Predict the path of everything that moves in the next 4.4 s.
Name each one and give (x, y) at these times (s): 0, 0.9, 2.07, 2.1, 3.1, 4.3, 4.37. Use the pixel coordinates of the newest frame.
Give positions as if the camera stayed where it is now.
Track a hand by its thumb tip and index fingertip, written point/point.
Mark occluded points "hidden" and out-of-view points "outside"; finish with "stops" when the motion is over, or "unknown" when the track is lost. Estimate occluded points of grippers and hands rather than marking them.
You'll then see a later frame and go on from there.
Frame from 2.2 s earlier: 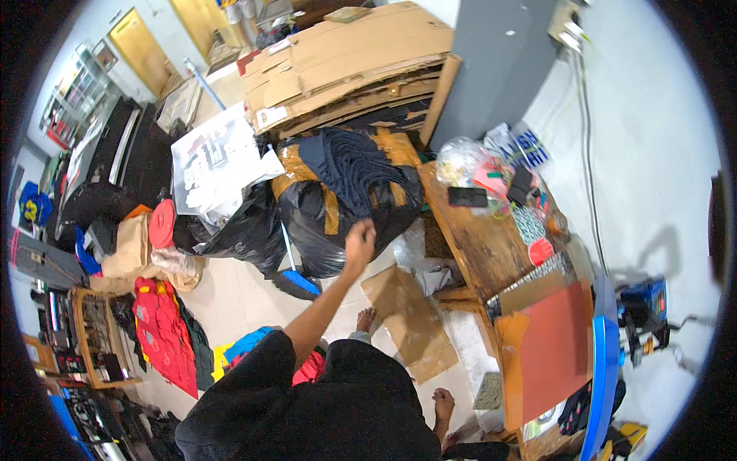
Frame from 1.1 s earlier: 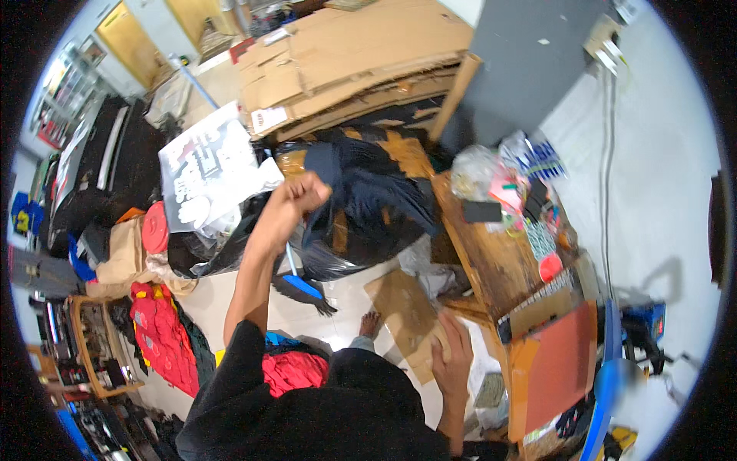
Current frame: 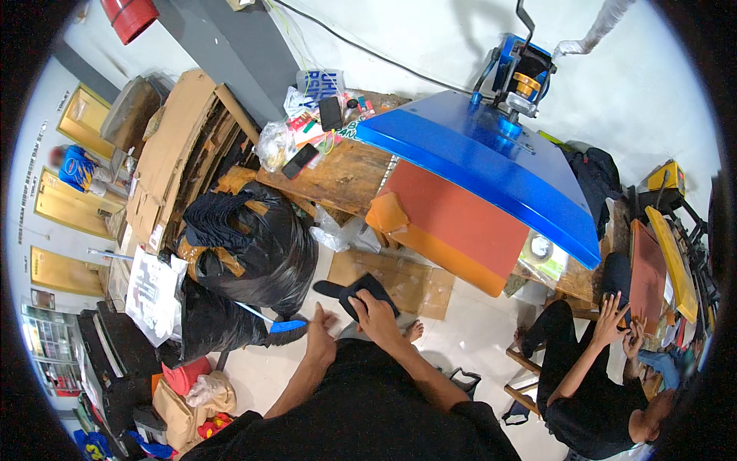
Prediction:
dark navy fabric visor: (362, 295) (378, 203) (366, 195) (367, 195) (374, 199) (374, 205) (375, 205)
left hand: (320, 300)/(334, 305) (387, 210)/(389, 215) (377, 208)/(384, 213) (374, 213)/(378, 215) (399, 232)/(377, 197) (403, 237)/(374, 198) (403, 238)/(374, 198)
right hand: (351, 301)/(356, 299) (398, 245)/(402, 247) (370, 242)/(391, 205) (372, 243)/(392, 206) (387, 245)/(389, 205) (402, 259)/(390, 208) (401, 259)/(389, 208)

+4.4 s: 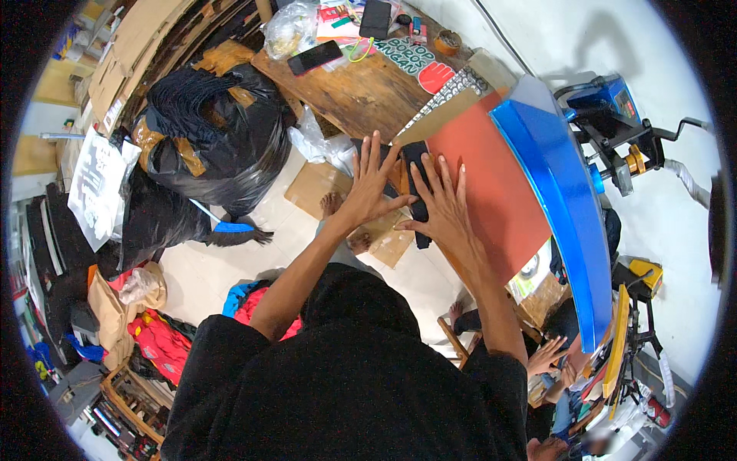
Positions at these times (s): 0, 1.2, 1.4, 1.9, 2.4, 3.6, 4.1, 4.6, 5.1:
dark navy fabric visor: (409, 164) (410, 167) (408, 167) (403, 174) (391, 182) hidden (406, 173) (410, 169) (412, 170)
small green and red transfer label: hidden hidden hidden hidden hidden hidden (515, 261) (418, 173) (418, 176)
right hand: (403, 226)/(415, 167) (394, 242)/(416, 183) (395, 223)/(418, 162) (395, 206)/(411, 151) (380, 201)/(411, 150) (543, 266)/(546, 269) (521, 269)/(521, 269) (425, 187)/(426, 181) (432, 193)/(435, 177)

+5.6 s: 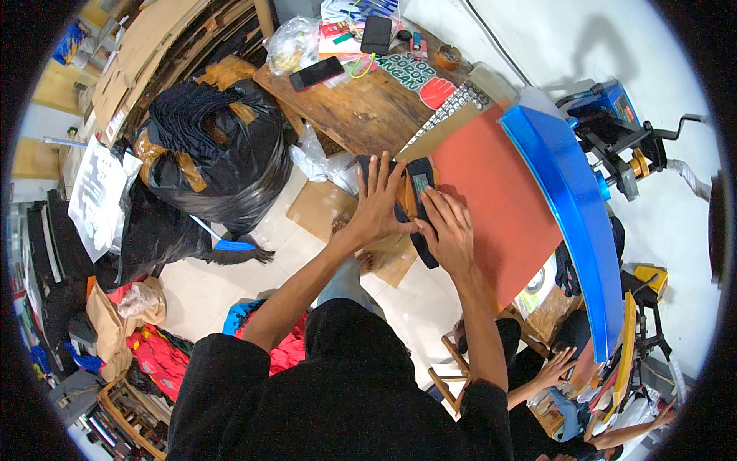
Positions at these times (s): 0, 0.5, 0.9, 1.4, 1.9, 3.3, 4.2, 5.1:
right hand: (419, 221)/(426, 195) (418, 227)/(427, 195) (416, 227)/(424, 195) (418, 227)/(425, 196) (417, 227)/(425, 195) (429, 224)/(435, 197) (433, 129)/(415, 161) (424, 227)/(426, 199)

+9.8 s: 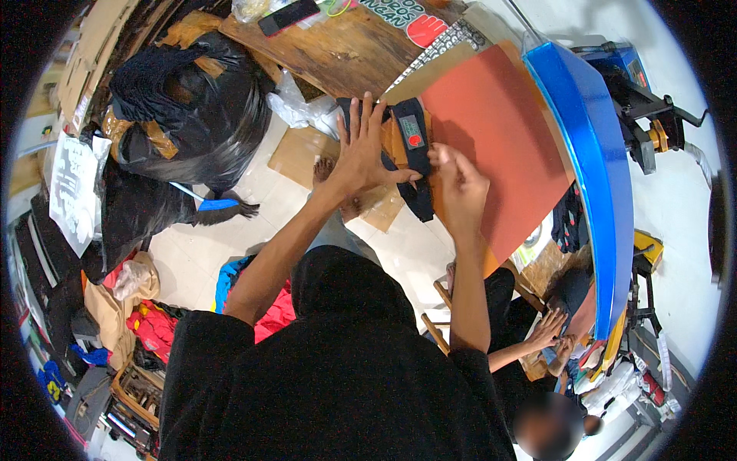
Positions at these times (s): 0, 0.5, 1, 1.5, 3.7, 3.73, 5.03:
dark navy fabric visor: (407, 134) (403, 133) (402, 133) (403, 133) (389, 135) (390, 136) (358, 128)
blue heat press lid with lever handle: (594, 167) (594, 167) (594, 167) (594, 167) (483, 139) (483, 139) (493, 146)
right hand: (441, 151)/(439, 143) (417, 175)/(421, 150) (413, 177)/(420, 150) (411, 178)/(418, 152) (453, 289)/(487, 285) (451, 287)/(484, 280) (409, 240)/(435, 236)

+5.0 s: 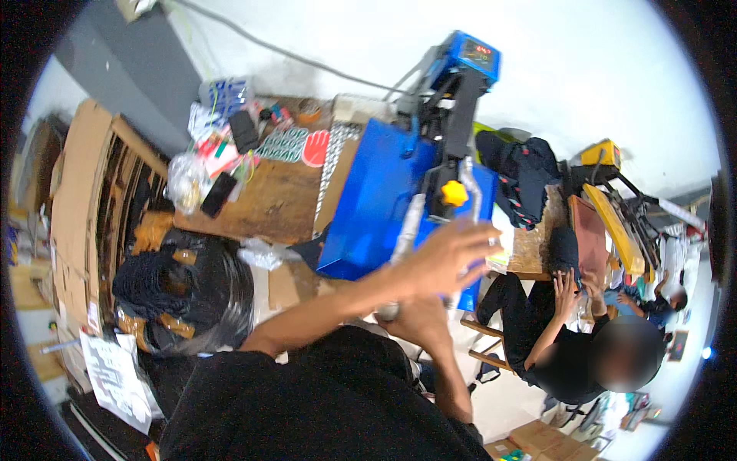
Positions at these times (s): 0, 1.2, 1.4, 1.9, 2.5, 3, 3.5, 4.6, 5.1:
dark navy fabric visor: (309, 251) (309, 251) (309, 251) (338, 250) (345, 244) (331, 259) (337, 247) (333, 249) (346, 247)
blue heat press lid with lever handle: (405, 213) (417, 215) (410, 217) (429, 211) (457, 170) (468, 184) stops
left hand: (483, 274)/(495, 248) (353, 191)/(358, 167) (299, 245)/(299, 216) (315, 243)/(320, 236) (302, 240)/(310, 233) (308, 250)/(317, 239) stops
right hand: (377, 320)/(397, 306) (384, 335)/(414, 314) (387, 339)/(429, 324) (551, 257)/(600, 238) (478, 151)/(521, 108) (302, 240)/(314, 207) (333, 243)/(350, 243) (334, 244)/(347, 245) (339, 351)/(349, 332)

